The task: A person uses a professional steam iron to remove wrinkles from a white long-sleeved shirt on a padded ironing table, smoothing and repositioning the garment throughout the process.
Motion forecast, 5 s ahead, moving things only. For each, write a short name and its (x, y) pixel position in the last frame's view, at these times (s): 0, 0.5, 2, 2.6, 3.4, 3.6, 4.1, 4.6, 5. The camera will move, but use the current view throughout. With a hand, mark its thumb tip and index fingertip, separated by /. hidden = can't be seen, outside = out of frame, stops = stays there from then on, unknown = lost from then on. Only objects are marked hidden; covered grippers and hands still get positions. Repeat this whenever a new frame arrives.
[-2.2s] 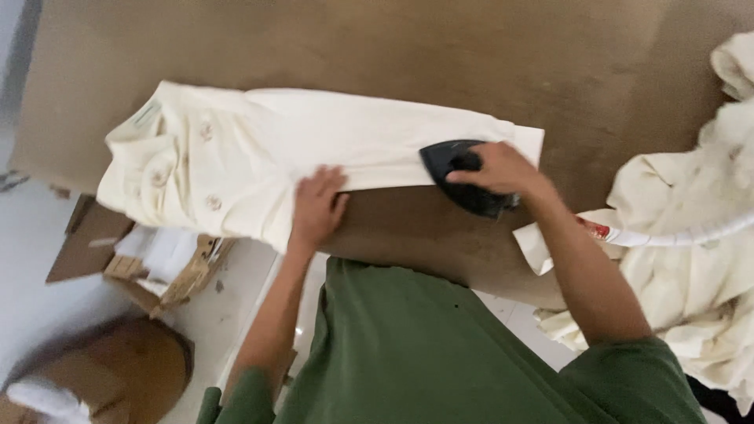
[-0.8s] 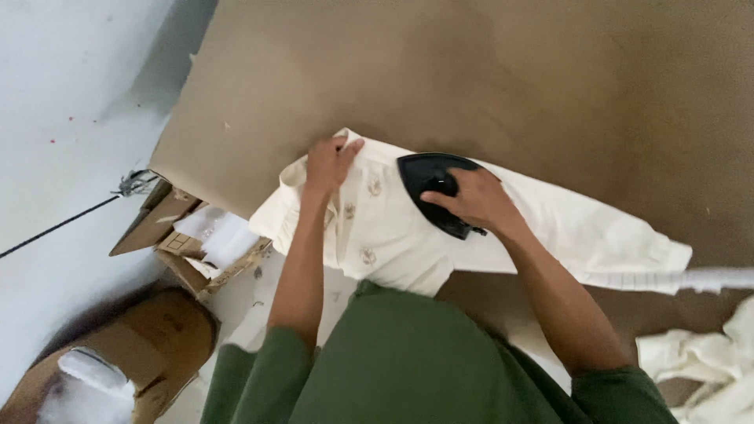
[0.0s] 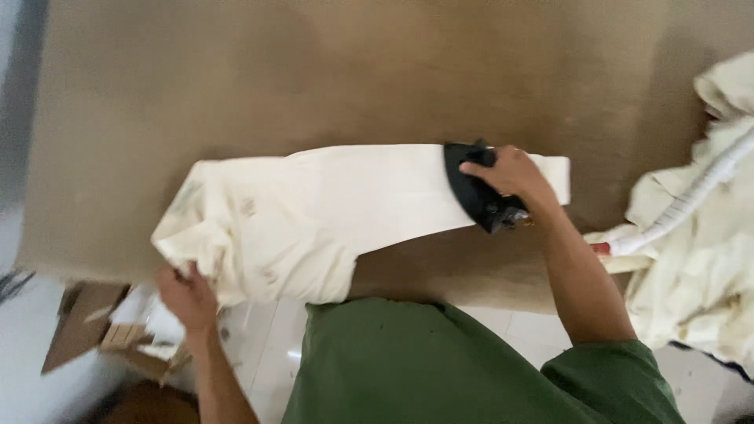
black steam iron: (483, 186) (584, 141) (571, 94) (571, 94) (571, 94) (571, 94) (532, 130) (421, 247) (287, 274)
white long-sleeved shirt with embroidered flowers: (253, 236) (426, 220) (631, 340) (552, 249) (529, 255) (516, 267) (551, 265) (454, 307) (415, 314)
left hand: (194, 262)/(183, 273) (386, 197)/(361, 184) (236, 288)/(242, 266) (207, 229)/(176, 242) (204, 226)/(180, 233) (219, 241)/(188, 233) (232, 246)/(204, 241) (216, 268)/(193, 238) (200, 275)/(180, 234)
right hand: (460, 168)/(484, 176) (594, 112)/(608, 123) (694, 245)/(679, 191) (527, 166)/(543, 168) (483, 172)/(494, 176) (503, 98)/(506, 102) (529, 120)/(545, 130) (406, 256)/(433, 239) (251, 294)/(288, 278)

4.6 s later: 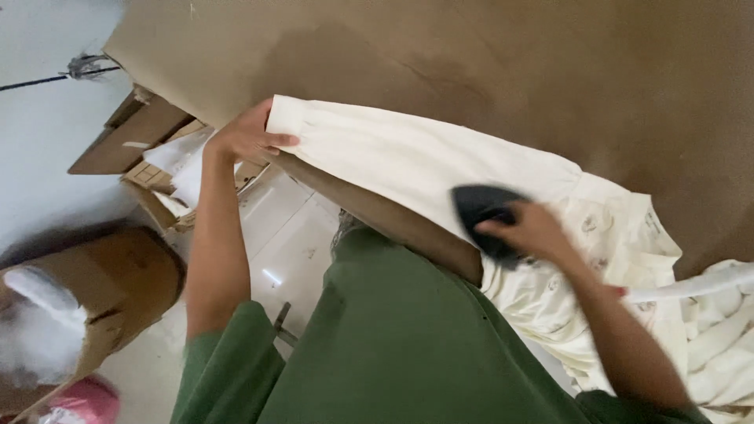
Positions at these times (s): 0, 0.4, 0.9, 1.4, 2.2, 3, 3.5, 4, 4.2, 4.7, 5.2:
black steam iron: (495, 221) (359, 183) (274, 115) (409, 165) (474, 194) (705, 81) stops
white long-sleeved shirt with embroidered flowers: (571, 277) (520, 266) (516, 246) (516, 246) (647, 272) (640, 289) (566, 322) (479, 308) (514, 218) (496, 199) (497, 192)
left hand: (303, 142)/(288, 104) (280, 144)/(275, 96) (175, 42)/(187, 41) (334, 124)/(330, 99) (330, 121)/(308, 88) (524, 182)/(543, 151) (496, 201)/(492, 194) (292, 89)/(281, 88) outside (296, 59)/(283, 46) (349, 159)/(329, 136)
right hand: (483, 221)/(511, 219) (324, 184)/(360, 187) (211, 103)/(245, 89) (382, 143)/(411, 155) (446, 201)/(468, 192) (722, 198)/(743, 207) (650, 405)/(643, 412) (723, 351)/(726, 351) (734, 243)/(739, 258) (577, 302)/(589, 305) (586, 299)/(595, 304)

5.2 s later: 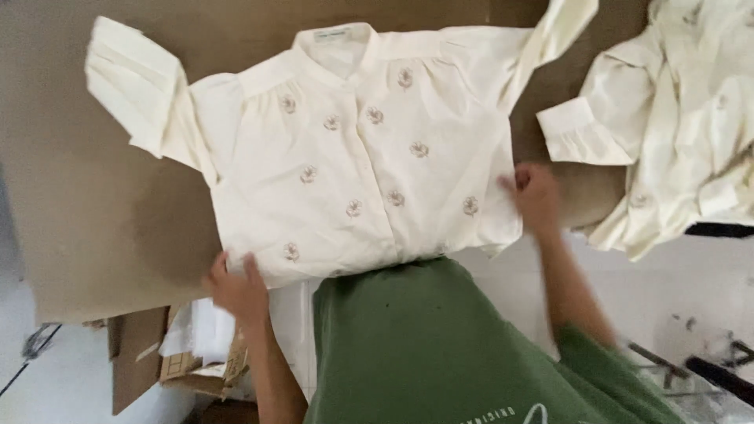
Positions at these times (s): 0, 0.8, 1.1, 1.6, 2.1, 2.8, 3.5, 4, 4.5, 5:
black steam iron: outside outside outside outside outside (306, 11) outside outside outside (362, 109)
white long-sleeved shirt with embroidered flowers: (368, 177) (366, 174) (364, 170) (358, 159) (345, 142) (345, 142) (358, 142) (385, 220) (371, 170) (356, 179)
left hand: (250, 250)/(222, 247) (231, 256)/(208, 252) (311, 128)/(302, 113) (312, 69)/(301, 64) (256, 81)/(241, 71) (291, 136)/(286, 126) (353, 97)/(348, 74) (352, 77)/(340, 54) (356, 68)/(361, 53) (359, 65)/(360, 64)
right hand: (526, 182)/(536, 179) (516, 177)/(539, 163) (409, 96)/(407, 80) (359, 51)/(364, 47) outside (270, 9)/outside outside (677, 55)/(706, 52) outside (357, 105)/(379, 99)

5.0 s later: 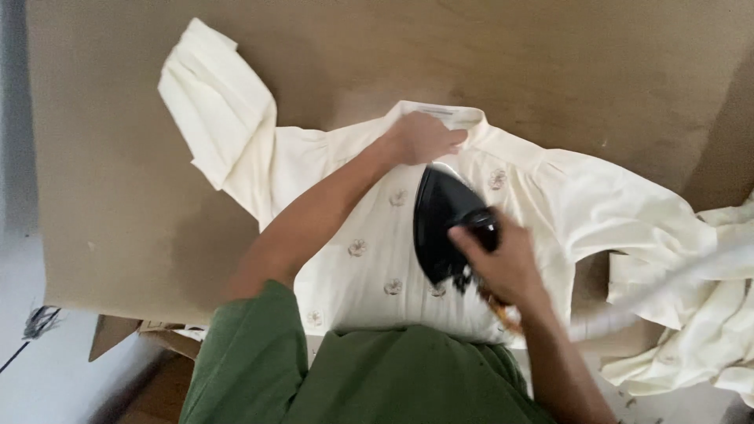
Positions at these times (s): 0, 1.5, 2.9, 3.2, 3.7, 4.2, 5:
black steam iron: (452, 228) (342, 288) (537, 314) (590, 308) (507, 227) (493, 289) (629, 253)
white long-sleeved shirt with embroidered flowers: (406, 253) (407, 256) (418, 256) (447, 276) (412, 252) (415, 252) (423, 266)
left hand: (450, 143)/(450, 137) (253, 185)/(227, 180) (607, 218)/(609, 208) (599, 189)/(585, 170) (524, 136)/(500, 130) (524, 127)/(501, 130) (362, 185)/(345, 177)
right hand: (450, 227)/(471, 219) (293, 313)/(316, 284) (537, 321)/(546, 310) (605, 310)/(615, 313) (520, 222)/(527, 213) (484, 308)/(492, 287) (636, 230)/(680, 216)

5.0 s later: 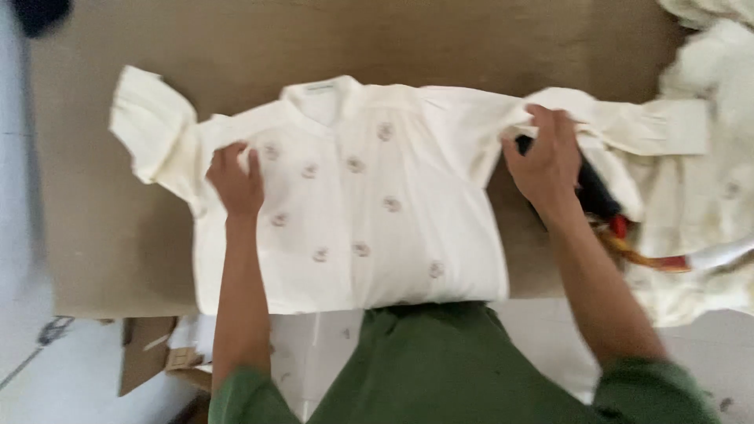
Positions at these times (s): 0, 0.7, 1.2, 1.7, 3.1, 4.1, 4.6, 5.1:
black steam iron: (577, 186) (577, 186) (577, 186) (577, 186) (544, 160) (494, 169) (438, 223) (419, 243)
white long-sleeved shirt with embroidered flowers: (339, 218) (336, 104) (329, 96) (329, 96) (329, 96) (329, 96) (329, 96) (339, 129)
left hand: (251, 144)/(242, 143) outside (242, 9)/outside (415, 177)/(418, 158) (524, 200)/(509, 162) (423, 205)/(395, 183) (365, 251)/(340, 234) (352, 245)/(337, 236)
right hand: (507, 129)/(532, 100) outside (550, 35)/(573, 11) outside (546, 142)/(565, 123) (467, 155)/(487, 152) (406, 241)/(421, 217) (382, 259)/(392, 224)

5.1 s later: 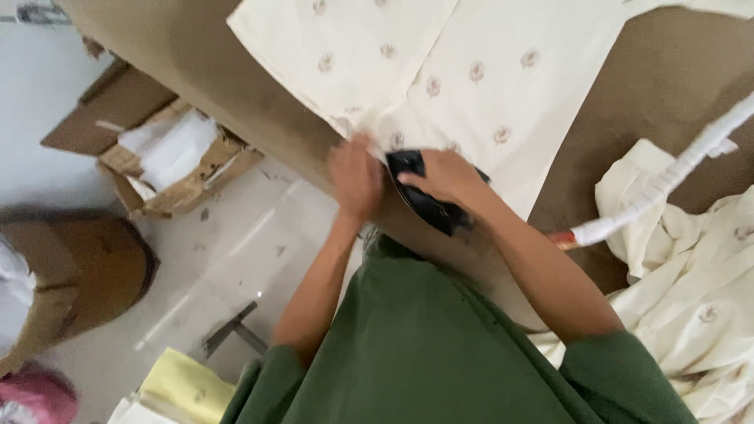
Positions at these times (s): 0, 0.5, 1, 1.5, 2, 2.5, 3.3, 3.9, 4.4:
black steam iron: (434, 191) (560, 224) (566, 218) (566, 218) (566, 218) (566, 218) (566, 218) (572, 207) (419, 39)
white long-sleeved shirt with embroidered flowers: (430, 53) (435, 35) outside outside (455, 5) (457, 14) outside outside outside
left hand: (374, 152)/(368, 134) (367, 151)/(381, 143) (355, 96)/(357, 92) (366, 74)/(364, 81) (453, 20)/(463, 0) (451, 34)/outside (360, 139)/(370, 130) (360, 128)/(367, 123) (363, 131)/(364, 129)
right hand: (399, 176)/(424, 158) (555, 197)/(581, 211) (361, 133)/(376, 117) (364, 133)/(378, 130) (371, 135)/(373, 136) (366, 146)/(368, 140) (406, 157)/(415, 150) (588, 159)/(593, 188) outside/(437, 5)

